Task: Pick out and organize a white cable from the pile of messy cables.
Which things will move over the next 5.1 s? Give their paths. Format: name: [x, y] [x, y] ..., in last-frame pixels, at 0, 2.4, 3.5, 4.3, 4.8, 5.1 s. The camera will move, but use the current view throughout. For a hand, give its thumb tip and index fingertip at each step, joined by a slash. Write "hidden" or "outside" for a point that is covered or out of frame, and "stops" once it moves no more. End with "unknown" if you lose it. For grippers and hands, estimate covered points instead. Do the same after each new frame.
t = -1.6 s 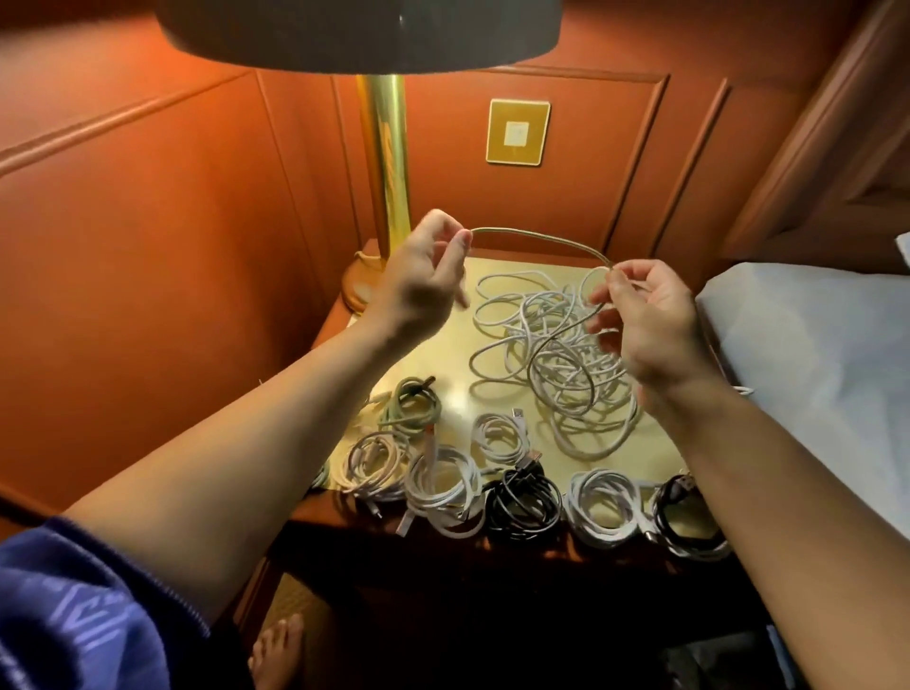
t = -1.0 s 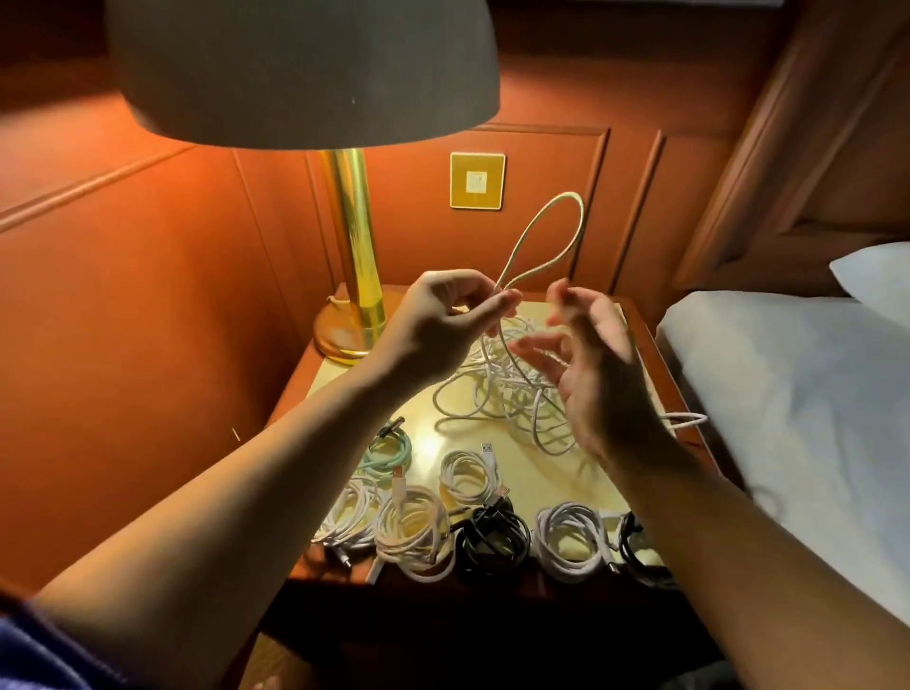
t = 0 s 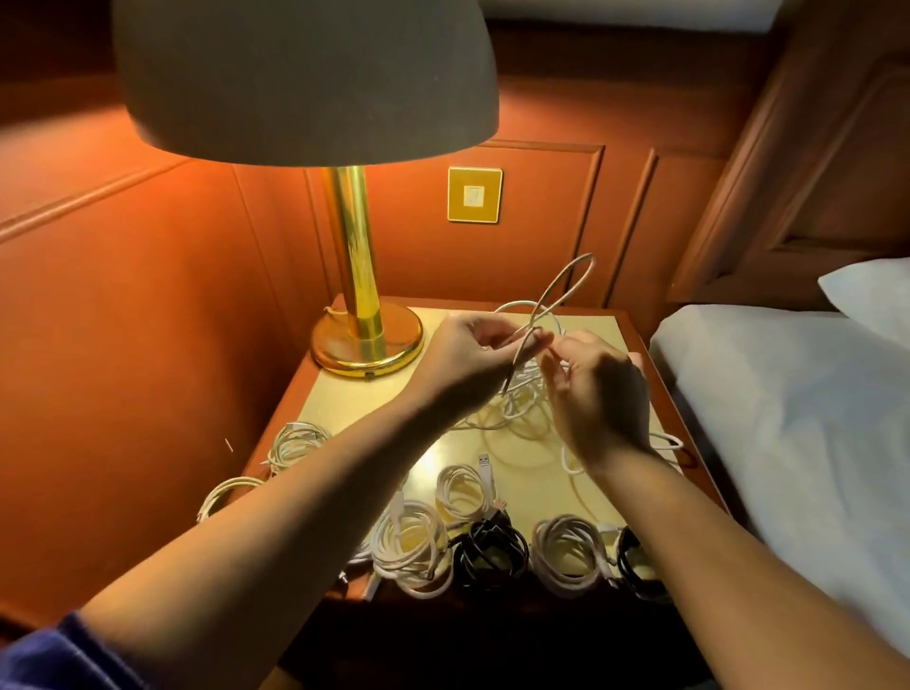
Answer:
white charging cable: [547, 306] [452, 395] [540, 521] [336, 653] outside [499, 677]
left hand: [548, 340]/[538, 353] [549, 442]/[529, 430] [394, 612]/[360, 668] [313, 480]/[354, 560] [448, 584]/[455, 680] [467, 638]/outside
right hand: [547, 342]/[546, 348] [592, 673]/[515, 630] [676, 499]/[705, 576] outside [458, 662]/[454, 622] [498, 628]/[509, 608]

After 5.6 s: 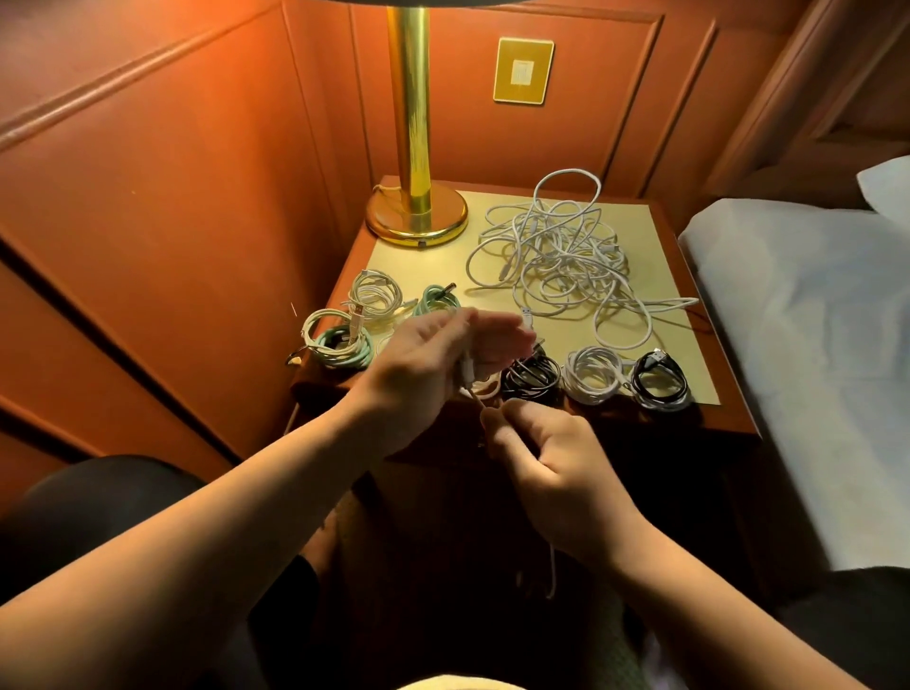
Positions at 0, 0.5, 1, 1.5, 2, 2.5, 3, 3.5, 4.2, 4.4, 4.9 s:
white charging cable: [476, 391] [548, 467] [492, 379] [553, 474] [493, 388] [539, 377] [494, 393] [530, 386] [473, 338] [481, 344] [504, 362]
left hand: [473, 314]/[516, 325] [560, 374]/[570, 437] [488, 324]/[538, 319] [549, 369]/[556, 431] [493, 326]/[542, 336] [532, 363]/[537, 415] [502, 335]/[546, 360] [528, 374]/[507, 410] [455, 295]/[446, 329] [461, 305]/[435, 335] [492, 329]/[473, 355]
right hand: [484, 415]/[497, 460] [582, 349]/[568, 358] [503, 410]/[513, 469] [589, 350]/[577, 383] [497, 413]/[489, 466] [560, 371]/[547, 392] [532, 387]/[508, 420] [520, 403]/[507, 421] [539, 444]/[529, 460] [541, 419]/[533, 431] [544, 394]/[532, 397]

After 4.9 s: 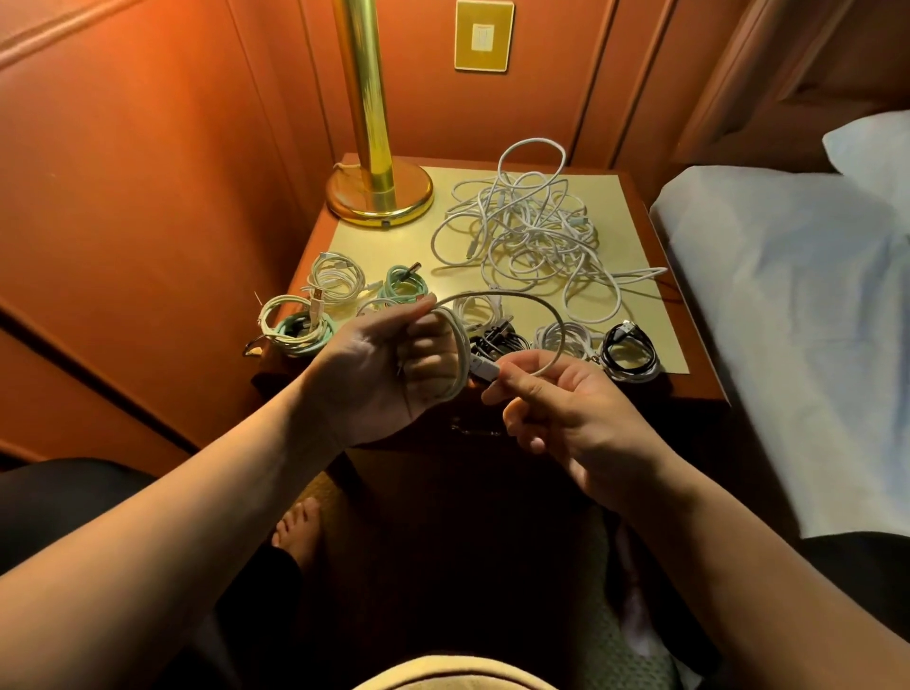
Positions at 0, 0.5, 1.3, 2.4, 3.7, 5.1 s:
white charging cable: [462, 341] [467, 376] [490, 391] [464, 395] [484, 387] [495, 416]
left hand: [449, 307]/[428, 335] [456, 332]/[437, 365] [481, 351]/[464, 396] [460, 319]/[447, 382] [458, 326]/[485, 353] [490, 388]/[495, 389]
right hand: [505, 372]/[494, 376] [485, 401]/[474, 402] [453, 436]/[457, 412] [482, 367]/[466, 384] [515, 354]/[522, 382] [515, 380]/[525, 404]

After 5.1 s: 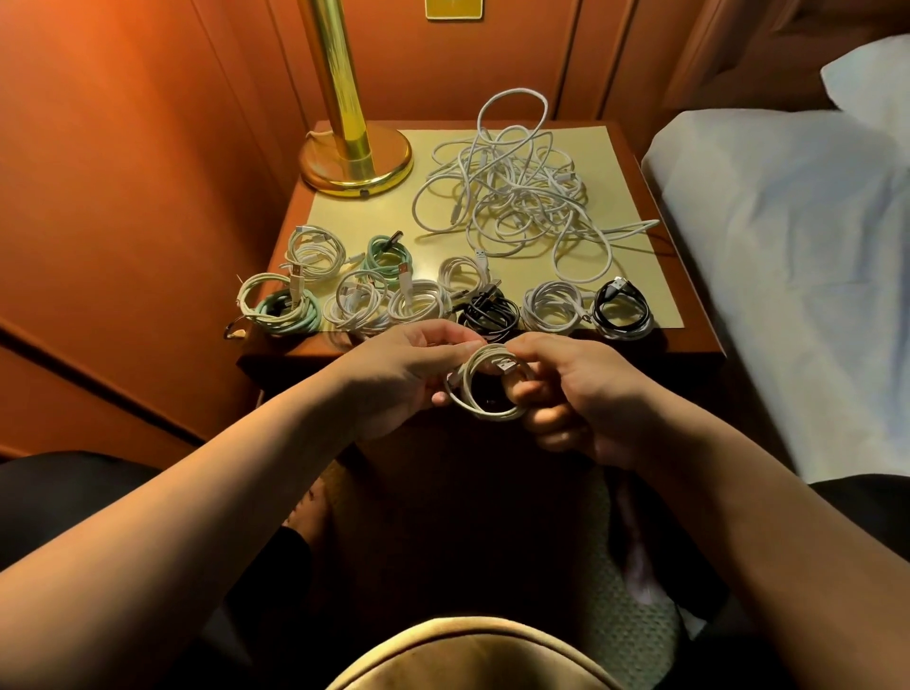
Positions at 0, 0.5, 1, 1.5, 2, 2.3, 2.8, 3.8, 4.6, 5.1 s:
white charging cable: [486, 381] [480, 384] [481, 388] [465, 392] [475, 385] [478, 374] [487, 399] [488, 359] [492, 388] [479, 376]
left hand: [479, 352]/[485, 353] [455, 354]/[468, 351] [489, 360]/[501, 341] [474, 327]/[473, 315] [473, 369]/[472, 342] [468, 352]/[468, 335] [480, 389]/[481, 368] [471, 351]/[463, 342] [490, 376]/[482, 361] [463, 364]/[464, 353]
right hand: [504, 343]/[516, 366] [500, 352]/[523, 382] [497, 349]/[474, 362] [478, 354]/[471, 386] [481, 356]/[481, 375] [523, 333]/[482, 358] [502, 348]/[517, 376] [491, 359]/[478, 366] [482, 398]/[466, 383] [493, 393]/[477, 371]

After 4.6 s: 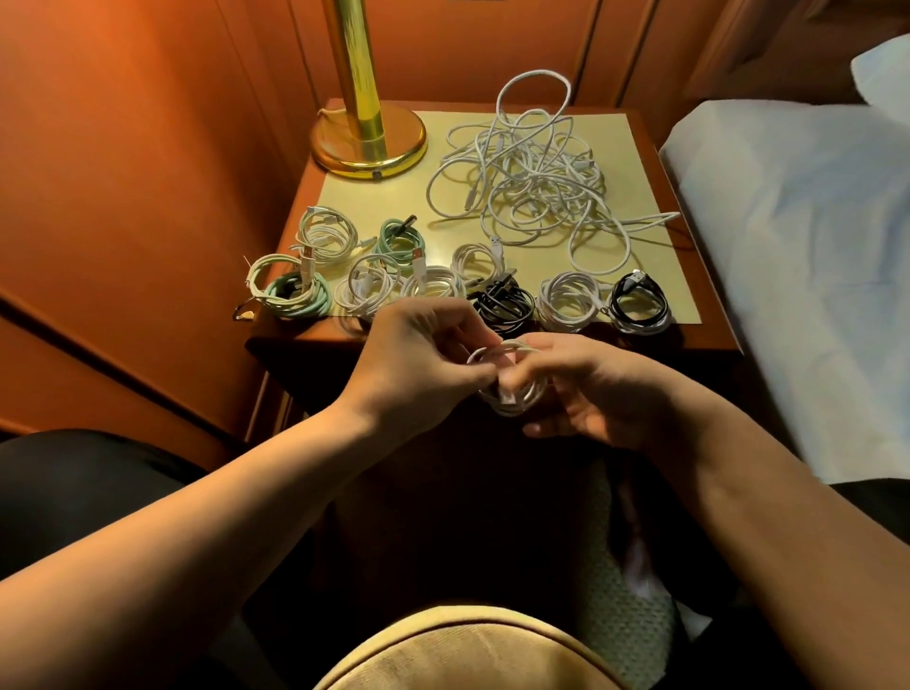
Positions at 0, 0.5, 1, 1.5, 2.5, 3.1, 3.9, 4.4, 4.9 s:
white charging cable: [508, 378] [493, 366] [494, 199] [509, 221] [457, 244] stops
white charging cable: hidden hidden hidden hidden hidden hidden [521, 161] [529, 83] outside
small coiled white cable: [478, 263] [478, 263] [478, 263] [477, 262] [459, 261] hidden hidden hidden hidden
left hand: [505, 366]/[498, 351] [477, 353]/[479, 342] [486, 189]/[472, 173] [484, 262]/[476, 237] [451, 244]/[449, 223] [460, 194]/[452, 192] [505, 182]/[502, 154] [509, 85]/[508, 114] [491, 122]/[482, 92]
right hand: [497, 388]/[480, 373] [507, 384]/[490, 361] [510, 200]/[511, 184] [511, 218]/[515, 198] [442, 252]/[451, 219] [560, 137]/[555, 139] [545, 150]/[543, 141] [548, 91]/[554, 103] [574, 27]/[542, 45]

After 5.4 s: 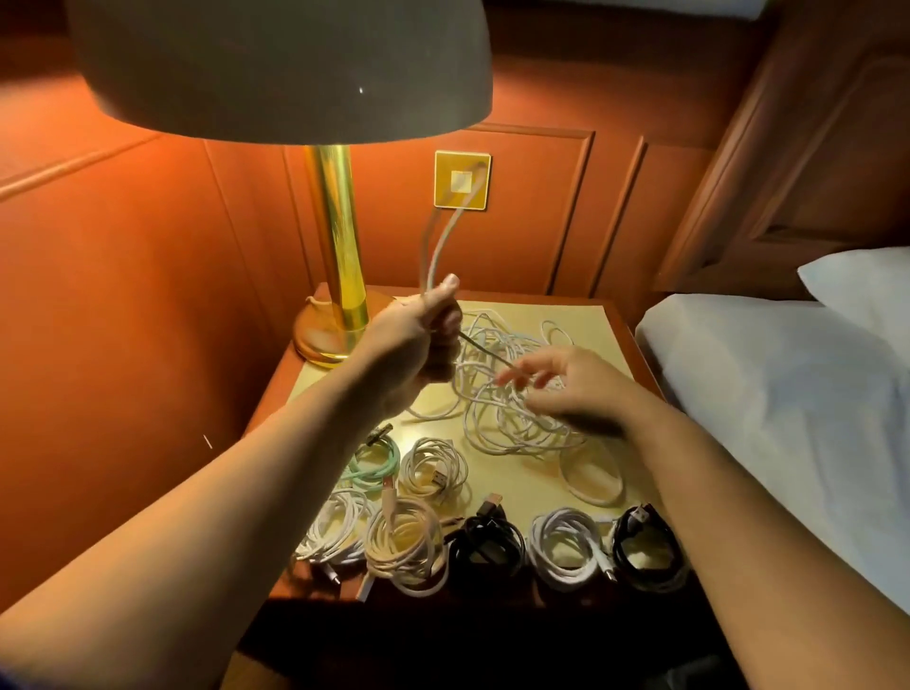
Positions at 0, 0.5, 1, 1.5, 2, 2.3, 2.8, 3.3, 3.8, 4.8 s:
white charging cable: [441, 256] [444, 243] [493, 313] [513, 303] [477, 274] [536, 350] [532, 265] [531, 260] outside outside
left hand: [454, 285]/[441, 328] [455, 284]/[427, 311] [504, 365]/[501, 373] [491, 316]/[497, 327] [483, 289]/[471, 290] [533, 380]/[531, 364] [477, 263]/[483, 244] [501, 216]/[505, 246] outside [357, 624]/[457, 582]
right hand: [513, 394]/[493, 378] [501, 366]/[503, 344] [491, 318]/[472, 319] [488, 376]/[485, 396] [535, 394]/[521, 395] [525, 402]/[518, 367] [567, 374]/[563, 379] [585, 300]/[541, 312] [691, 475]/[627, 517] outside

